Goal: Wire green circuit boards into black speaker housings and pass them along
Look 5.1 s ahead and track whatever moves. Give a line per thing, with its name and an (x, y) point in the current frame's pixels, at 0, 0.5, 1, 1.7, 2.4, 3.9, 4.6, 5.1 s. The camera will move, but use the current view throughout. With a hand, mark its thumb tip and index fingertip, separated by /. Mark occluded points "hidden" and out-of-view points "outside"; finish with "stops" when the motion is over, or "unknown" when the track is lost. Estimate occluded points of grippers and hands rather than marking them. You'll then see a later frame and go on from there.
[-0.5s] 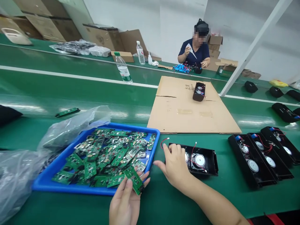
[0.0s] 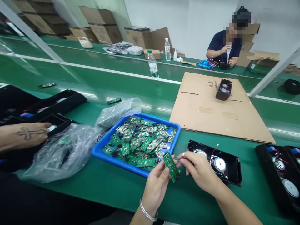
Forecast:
green circuit board: (171, 166) (179, 159) (177, 166) (177, 169) (178, 170) (190, 175) (203, 162) (204, 164)
left hand: (169, 166)/(173, 160) (177, 162)/(177, 152) (181, 169)/(183, 162) (181, 172)/(184, 163) (182, 172)/(187, 163) (194, 175)/(194, 172) (207, 162)/(204, 159) (207, 164)/(208, 161)
right hand: (180, 158)/(177, 162) (187, 161)/(181, 162) (185, 164)/(182, 166) (186, 165)/(182, 168) (186, 167)/(181, 168) (222, 169)/(218, 170) (215, 162)/(210, 164) (214, 165)/(210, 170)

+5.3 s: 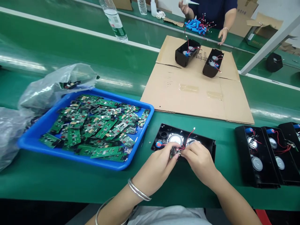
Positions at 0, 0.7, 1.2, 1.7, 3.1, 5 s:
black speaker housing: (187, 53) (187, 53) (187, 53) (187, 53) (187, 53) (185, 69)
green circuit board: (175, 152) (173, 153) (171, 148) (170, 145) (176, 149) (252, 144)
left hand: (177, 153)/(181, 149) (175, 152)/(179, 147) (174, 147)/(176, 142) (175, 145)/(174, 141) (176, 151)/(182, 146) (172, 71)/(173, 74)
right hand: (182, 152)/(180, 157) (187, 136)/(189, 137) (189, 133)/(185, 130) (184, 137)/(184, 139) (181, 148)/(182, 153) unknown

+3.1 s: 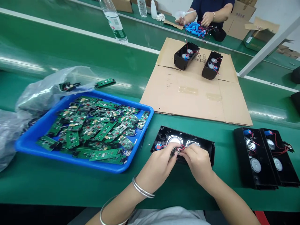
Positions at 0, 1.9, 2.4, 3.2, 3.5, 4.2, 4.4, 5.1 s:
black speaker housing: (186, 56) (184, 72) (192, 153) (193, 152) (194, 153) (192, 150) stops
green circuit board: (176, 151) (251, 145) stops
green circuit board: (105, 83) (105, 83) (105, 83) (122, 76) (128, 124) (128, 168) (137, 161) (143, 165)
left hand: (176, 153)/(182, 149) (172, 74)/(173, 77) (171, 141)/(171, 142) (136, 77)/(134, 75) (139, 119)/(144, 109) (141, 166)/(151, 146) (142, 163)/(142, 150) (151, 166)/(150, 156)

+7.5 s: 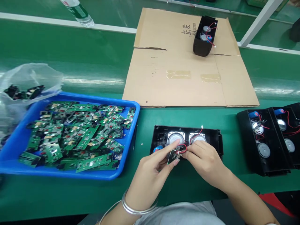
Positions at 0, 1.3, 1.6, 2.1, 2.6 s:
left hand: (176, 160)/(181, 142) (178, 154)/(176, 143) (180, 156)/(180, 145) (182, 155)/(184, 146) (179, 154)/(188, 147)

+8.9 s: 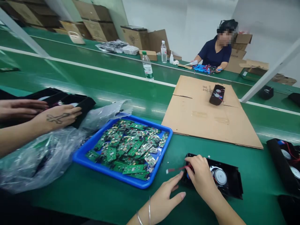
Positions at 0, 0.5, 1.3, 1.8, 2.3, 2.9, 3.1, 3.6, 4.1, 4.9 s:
green circuit board: hidden hidden (185, 172) (176, 163) (179, 170) (185, 168) (185, 169) (179, 184) (200, 180) (201, 173)
left hand: (182, 192)/(185, 175) (145, 151)/(144, 148) (190, 179)/(189, 171) (181, 167)/(174, 158) (182, 172)/(181, 165) (180, 174)/(182, 172) (180, 176)/(181, 175) (183, 188)/(180, 179) (204, 185)/(202, 174) (204, 176)/(205, 169)
right hand: (188, 164)/(184, 161) (196, 160)/(193, 157) (194, 170)/(188, 173) (190, 174)/(185, 180) (189, 172)/(184, 180) (189, 172)/(185, 182) (188, 173)/(184, 184) (207, 173)/(207, 175) (219, 172)/(216, 174) (208, 174)/(206, 177)

